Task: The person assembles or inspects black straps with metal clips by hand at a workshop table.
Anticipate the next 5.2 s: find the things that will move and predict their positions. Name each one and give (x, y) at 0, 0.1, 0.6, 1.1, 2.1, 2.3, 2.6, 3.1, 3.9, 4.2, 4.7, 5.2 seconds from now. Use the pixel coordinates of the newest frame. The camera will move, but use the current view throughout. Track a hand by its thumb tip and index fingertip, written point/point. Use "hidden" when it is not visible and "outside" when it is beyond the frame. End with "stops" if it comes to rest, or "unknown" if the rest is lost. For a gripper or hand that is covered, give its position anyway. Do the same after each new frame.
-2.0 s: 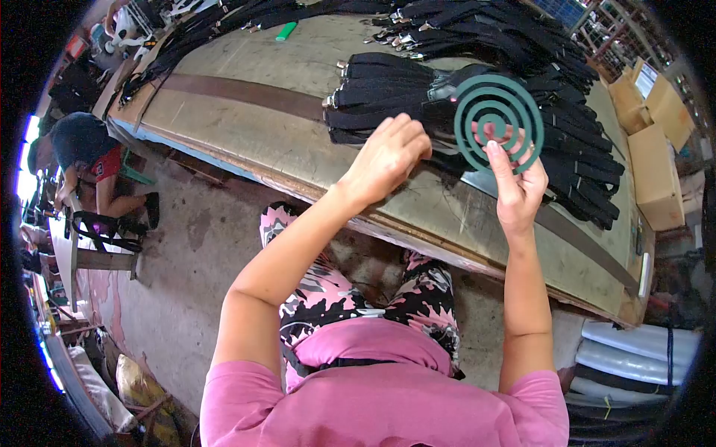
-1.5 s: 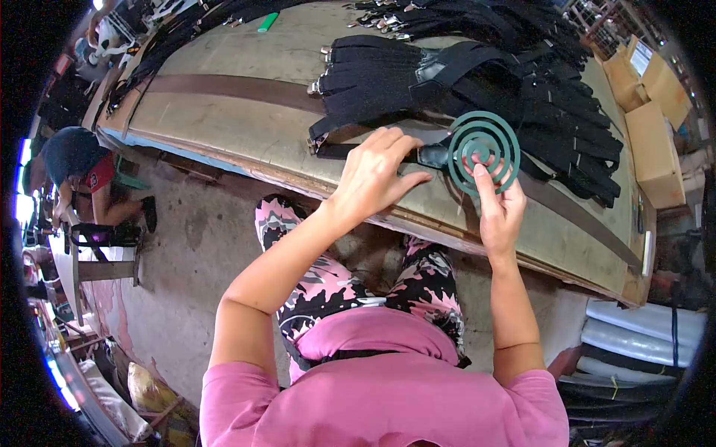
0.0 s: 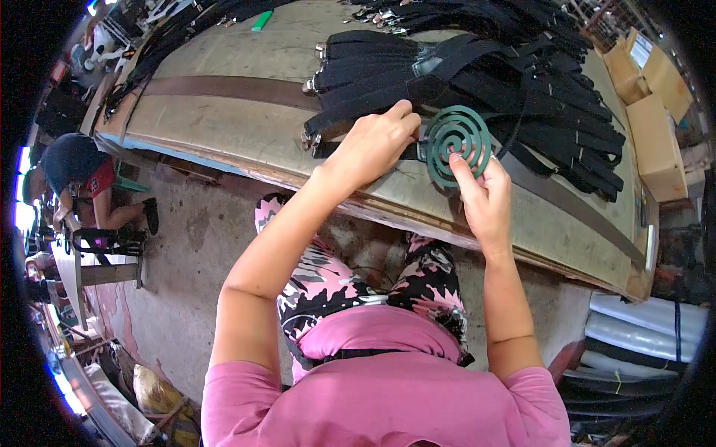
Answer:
green spiral mosquito coil: (459, 146) (453, 148) (451, 148) (466, 130) (455, 96) (449, 97) (444, 98) (458, 96) (483, 98) (466, 107) (449, 112) (449, 113)
left hand: (410, 139)/(413, 128) (410, 141)/(409, 132) (410, 140)/(407, 132) (405, 124)/(401, 107) (395, 84)/(395, 82) (394, 83)/(393, 82) (397, 81)/(394, 80) (399, 88)/(395, 79) (418, 107)/(417, 99) (404, 103)/(402, 97) (403, 102)/(396, 97) (401, 96)/(395, 90)
right hand: (453, 160)/(454, 157) (451, 161)/(451, 158) (447, 163)/(447, 158) (462, 147)/(461, 141) (453, 113)/(455, 101) (446, 114)/(450, 101) (443, 115)/(446, 103) (454, 113)/(459, 102) (475, 112)/(478, 107) (462, 122)/(466, 110) (447, 130)/(454, 122) (449, 130)/(454, 120)

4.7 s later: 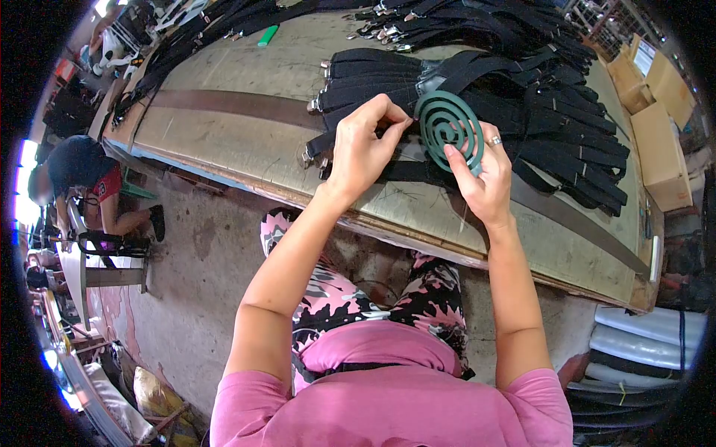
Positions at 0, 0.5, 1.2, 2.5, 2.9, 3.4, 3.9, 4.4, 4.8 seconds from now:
green spiral mosquito coil: (451, 133) (451, 134) (471, 126) (386, 176) (371, 188) (367, 192) (391, 172) (403, 166) (410, 161)
black suspenders with metal clips: (445, 177) (445, 177) (445, 177) (436, 179) (426, 181) (427, 180) (344, 183) stops
left hand: (405, 123)/(398, 118) (403, 117)/(397, 111) (385, 116)/(391, 104) (336, 181)/(319, 174) (310, 181)/(306, 180) (313, 184)/(310, 183) (320, 171)/(313, 168) (325, 160)/(317, 162) (313, 165)/(311, 166)
right hand: (449, 151)/(456, 143) (451, 151)/(456, 141) (467, 142)/(473, 131) (386, 193)/(383, 175) (371, 207)/(370, 197) (366, 213)/(368, 203) (393, 186)/(393, 168) (411, 179)/(411, 160) (415, 173)/(412, 151)

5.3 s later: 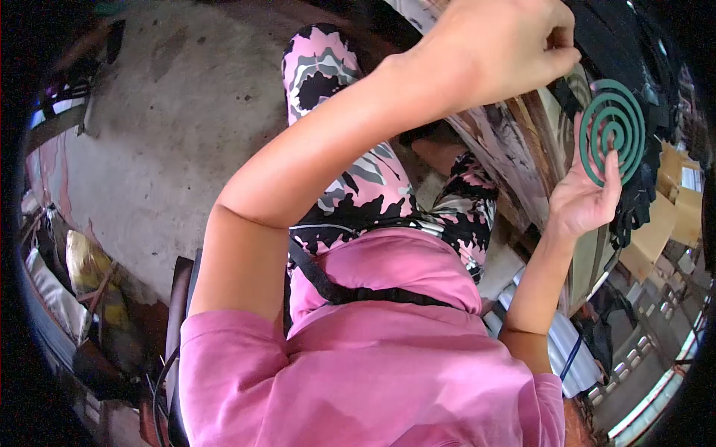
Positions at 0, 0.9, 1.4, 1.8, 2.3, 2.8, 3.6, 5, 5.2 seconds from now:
green spiral mosquito coil: (611, 133) (603, 130) (596, 131) (598, 126) (591, 121) (591, 121) (562, 285) (621, 80) (619, 76)
left hand: (582, 56)/(560, 45) (569, 51)/(556, 44) (563, 55)/(546, 39) (571, 60)/(555, 45) (577, 59)/(558, 44) (576, 58)/(557, 43) outside (583, 17)/(567, 5) (581, 17)/(567, 6)
right hand: (616, 157)/(612, 125) (606, 146)/(609, 131) (593, 150)/(602, 121) (589, 143)/(595, 120) (580, 136)/(580, 122) (581, 137)/(586, 118) (573, 292)/(567, 286) (619, 96)/(609, 92) (617, 95)/(609, 89)

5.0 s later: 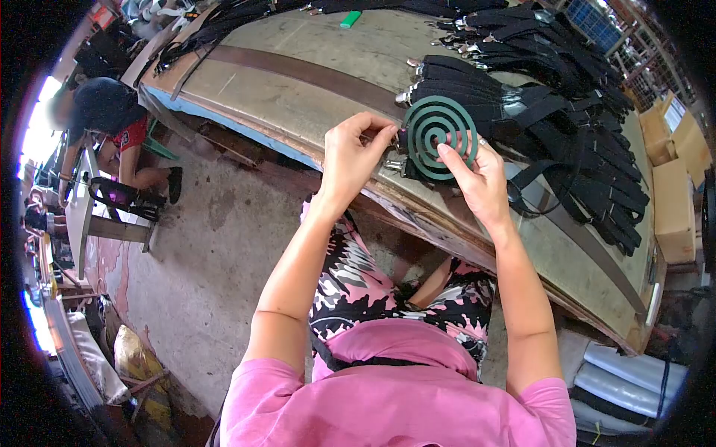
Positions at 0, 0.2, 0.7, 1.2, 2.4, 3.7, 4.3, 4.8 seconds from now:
green spiral mosquito coil: (441, 137) (438, 137) (455, 138) (444, 143) (494, 162) (446, 171) stops
black suspenders with metal clips: (515, 192) (515, 192) (515, 192) (515, 192) (496, 186) (505, 176) stops
left hand: (393, 128)/(390, 127) (393, 129)/(389, 127) (401, 157)/(389, 146) (394, 140)/(387, 138) (408, 175)/(415, 158) (397, 180)/(396, 170) (393, 194)/(398, 185) (392, 194)/(398, 185)
right hand: (443, 150)/(442, 152) (440, 150)/(441, 150) (454, 150)/(452, 151) (446, 154)/(445, 157) (493, 175)/(490, 166) (448, 182)/(443, 177) (443, 182)/(440, 182) (445, 185)/(442, 184)

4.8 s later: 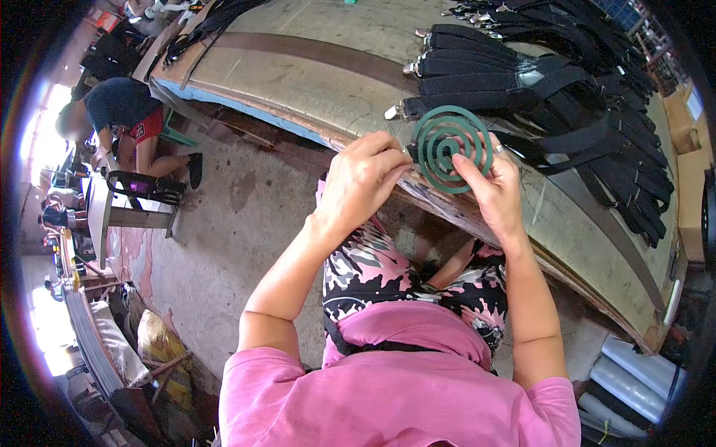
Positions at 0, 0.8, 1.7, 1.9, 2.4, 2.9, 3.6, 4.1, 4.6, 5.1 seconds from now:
green spiral mosquito coil: (454, 149) (462, 154) (469, 153) (472, 152) (585, 161) (534, 140) (470, 150) (465, 163) (461, 166) (470, 153)
black suspenders with metal clips: (522, 101) (522, 101) (522, 101) (522, 102) (531, 101) (515, 127) (514, 122) (511, 125) (509, 126) (516, 120)
left hand: (401, 168)/(406, 159) (402, 165)/(404, 157) (389, 139)/(389, 126) (393, 116)/(393, 95) (400, 118)/(403, 103) (398, 165)/(413, 153) (416, 165)/(415, 151) (402, 158)/(400, 151) (401, 158)/(398, 152) (390, 136)/(383, 116)
right hand: (456, 159)/(453, 158) (465, 165)/(457, 153) (474, 161)/(466, 147) (478, 163)/(472, 147) (586, 180)/(586, 160) (541, 157)/(532, 140) (474, 162)/(465, 153) (469, 176)/(462, 172) (464, 180)/(456, 166) (476, 163)/(466, 152)

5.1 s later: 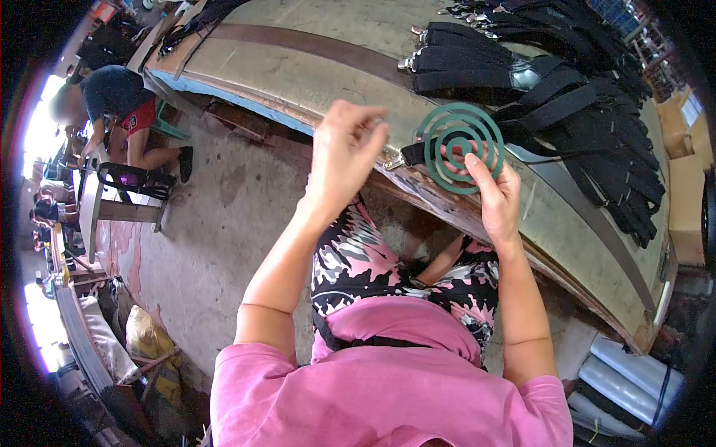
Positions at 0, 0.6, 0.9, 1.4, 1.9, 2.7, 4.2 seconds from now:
green spiral mosquito coil: (462, 148) (461, 148) (454, 152) (452, 153) (588, 115) (648, 197) (637, 239)
black suspenders with metal clips: (521, 141) (521, 141) (521, 141) (521, 141) (521, 141) (521, 195) (523, 193)
black suspenders with metal clips: (509, 116) (509, 116) (505, 116) (504, 118) (511, 106) (513, 110) (538, 136)
left hand: (383, 128)/(377, 109) (397, 136)/(395, 140) (392, 137)/(392, 139) (388, 136)/(387, 136) (464, 117)/(462, 94) (478, 202)/(504, 188) (522, 138)/(536, 132)
right hand: (468, 157)/(458, 147) (468, 157)/(457, 147) (460, 161)/(450, 154) (456, 164)/(450, 159) (597, 131)/(578, 112) (651, 216)/(639, 193) (639, 254)/(637, 238)

